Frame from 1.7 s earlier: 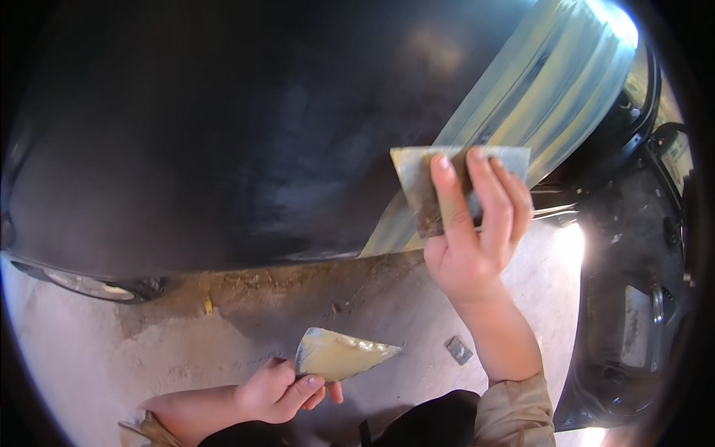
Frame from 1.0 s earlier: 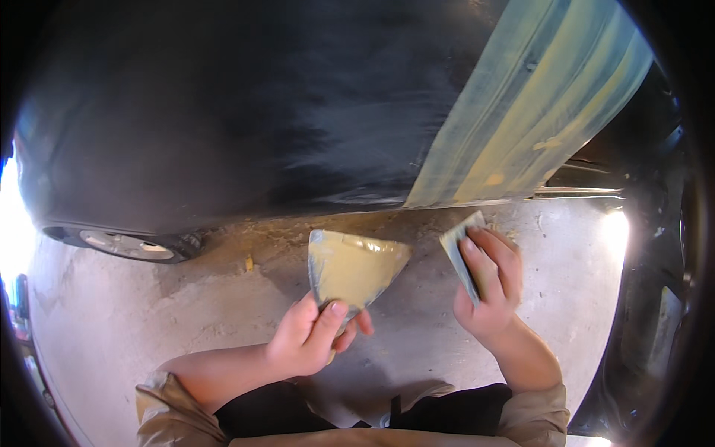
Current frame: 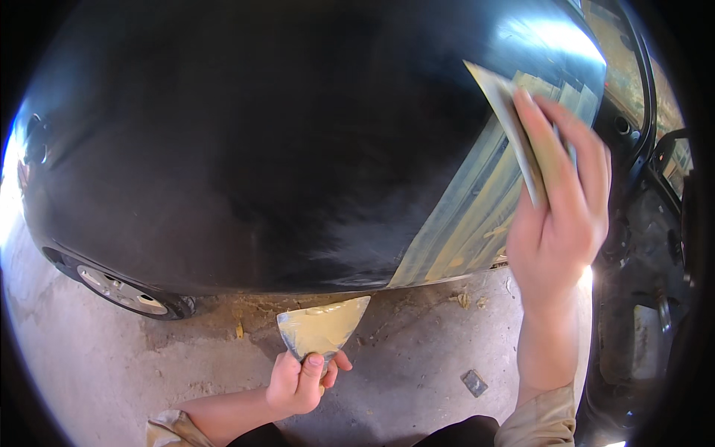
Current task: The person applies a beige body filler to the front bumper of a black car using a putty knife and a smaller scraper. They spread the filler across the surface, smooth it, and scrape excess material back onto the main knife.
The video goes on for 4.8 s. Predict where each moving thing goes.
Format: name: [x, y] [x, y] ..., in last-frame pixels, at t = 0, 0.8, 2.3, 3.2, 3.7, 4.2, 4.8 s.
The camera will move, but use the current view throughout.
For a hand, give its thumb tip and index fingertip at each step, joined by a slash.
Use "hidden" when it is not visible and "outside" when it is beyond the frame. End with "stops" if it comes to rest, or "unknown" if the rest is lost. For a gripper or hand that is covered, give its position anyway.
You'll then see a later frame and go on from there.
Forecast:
triangular putty knife with beige filler: [321, 329] [285, 322] [293, 327] [298, 333] [295, 330] [285, 333] [286, 332]
flat rectangular metal scraper: [512, 129] [404, 277] [453, 221] [445, 270] [402, 86] [390, 257] [387, 304]
left hand: [319, 354]/[340, 346] [288, 348]/[307, 343] [293, 353]/[306, 342] [297, 364]/[311, 349] [296, 353]/[318, 344] [314, 381]/[299, 357] [301, 377]/[299, 354]
right hand: [548, 157]/[520, 102] [391, 277]/[384, 265] [441, 226]/[435, 202] [433, 272]/[426, 258] [457, 110]/[392, 60] [379, 260]/[365, 247] [380, 313]/[367, 299]

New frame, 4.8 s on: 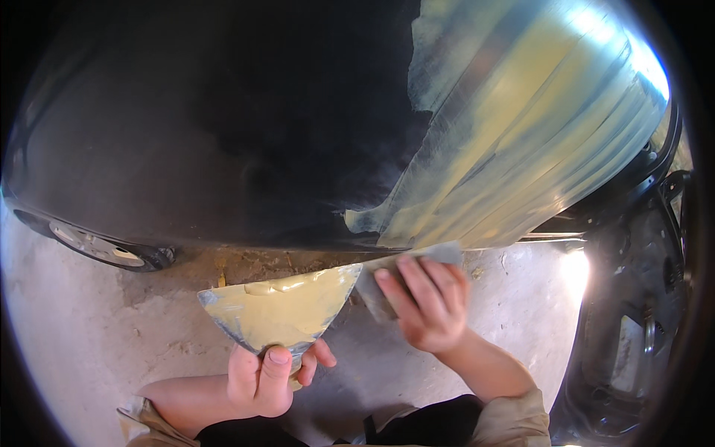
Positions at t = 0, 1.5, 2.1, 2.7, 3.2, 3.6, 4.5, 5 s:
triangular putty knife with beige filler: [283, 313] [310, 311] [353, 333] [301, 299] [311, 304] [316, 306] [239, 309] [254, 312]
flat rectangular metal scraper: [408, 279] [432, 290] [425, 335] [408, 321] [380, 337] [367, 333] [371, 267] [366, 316]
left hand: [303, 373]/[299, 342] [294, 352]/[317, 337] [331, 355]/[346, 363] [294, 328]/[318, 319] [333, 355]/[346, 329] [340, 354]/[355, 336] [280, 360]/[269, 351] [268, 349]/[275, 348]
right hand: [396, 289]/[385, 273] [423, 300]/[422, 277] [423, 340]/[405, 320] [412, 333]/[409, 307] [379, 353]/[375, 339] [374, 362]/[359, 334] [357, 267]/[352, 253] [367, 317]/[364, 301]

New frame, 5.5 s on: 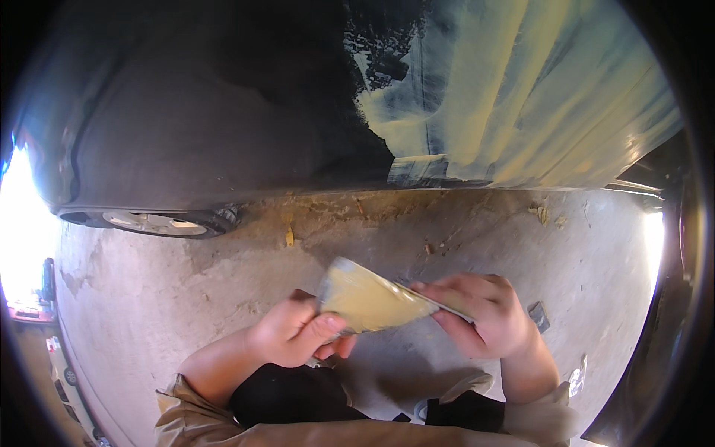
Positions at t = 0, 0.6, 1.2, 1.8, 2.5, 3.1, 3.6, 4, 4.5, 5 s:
triangular putty knife with beige filler: [364, 299] [316, 262] [343, 261] [357, 246] [349, 255] [346, 291] [365, 276] [346, 280] [347, 264] [363, 260]
flat rectangular metal scraper: [441, 304] [439, 190] [491, 278] hidden [529, 59] [457, 187] [461, 351] [470, 271] [529, 243] hidden
left hand: [339, 316]/[352, 333] [289, 284]/[339, 293] [327, 276]/[353, 309] [325, 258]/[363, 268] [321, 271]/[364, 273] [313, 307]/[367, 300] [338, 293]/[374, 296] [311, 295]/[351, 296] [319, 264]/[346, 308] [334, 270]/[361, 282]
right hand: [438, 314]/[420, 287] [435, 204]/[418, 170] [531, 288]/[505, 257] unknown

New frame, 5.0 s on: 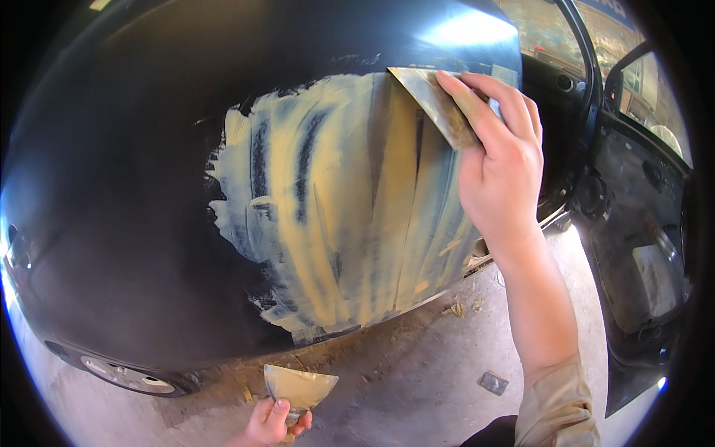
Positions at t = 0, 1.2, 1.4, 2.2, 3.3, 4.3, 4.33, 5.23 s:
triangular putty knife with beige filler: [298, 389] [263, 363] [265, 364] [234, 383] [440, 264] hidden hidden hidden
flat rectangular metal scraper: [440, 103] [312, 380] [298, 384] [359, 357] [404, 323] [403, 313] [404, 313] [415, 297]
left hand: [280, 396]/[303, 405] [288, 385]/[290, 381] [301, 405]/[292, 374] [262, 406]/[267, 406] [527, 260]/[534, 235] [521, 242]/[530, 245] [522, 242]/[531, 244] [512, 253]/[532, 238]
right hand: [479, 133]/[445, 84] [317, 396]/[301, 384] [307, 400]/[282, 387] [354, 365]/[355, 345] [405, 324]/[404, 318] [402, 314]/[403, 304] [403, 313]/[403, 304] [398, 309]/[426, 294]

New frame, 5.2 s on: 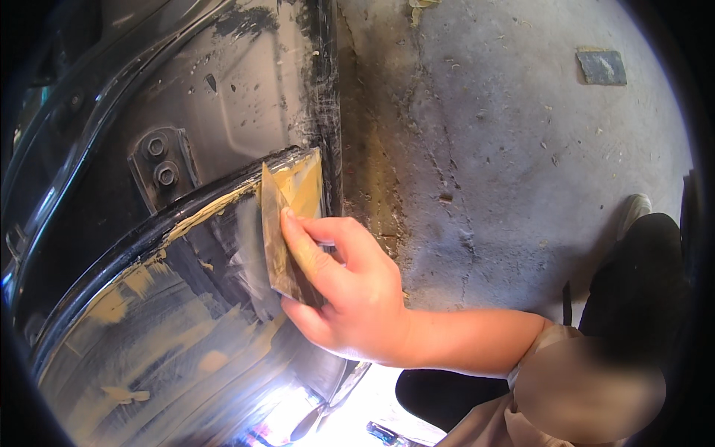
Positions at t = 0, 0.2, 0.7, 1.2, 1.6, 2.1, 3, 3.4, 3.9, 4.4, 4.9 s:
triangular putty knife with beige filler: hidden hidden outside [274, 439] outside [297, 423] [309, 427] [314, 428] outside outside hidden
flat rectangular metal scraper: [284, 240] [280, 240] [312, 309] outside outside [327, 439] outside outside [412, 358] [378, 208] [359, 199]
right hand: [296, 291]/[282, 212] [290, 298]/[276, 219] [333, 340]/[288, 309] outside [352, 439]/outside [332, 436]/[296, 412] outside outside/[309, 438] [457, 370]/[375, 299] [380, 214]/[371, 196] [359, 207]/[346, 189]

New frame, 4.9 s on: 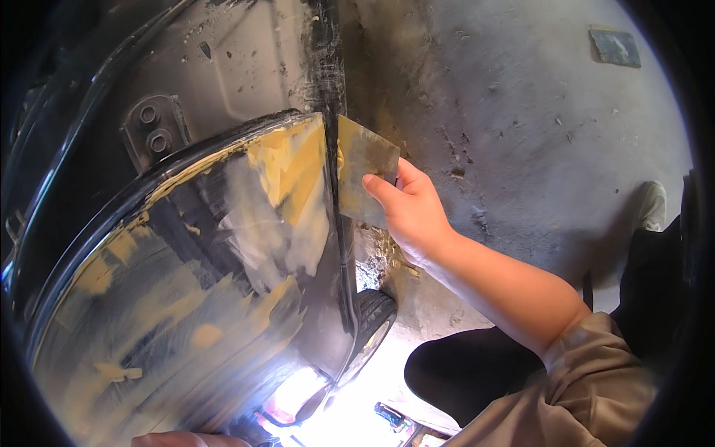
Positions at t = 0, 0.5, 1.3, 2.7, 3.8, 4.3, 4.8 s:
flat rectangular metal scraper: [366, 170] [348, 176] [276, 299] [337, 241] [369, 165] [351, 142] [313, 169]
right hand: [366, 178]/[352, 160] [346, 196]/[331, 179] [317, 327]/[277, 282] [342, 272]/[328, 228] [366, 188]/[353, 159] [349, 157]/[332, 137] [326, 210]/[302, 154]

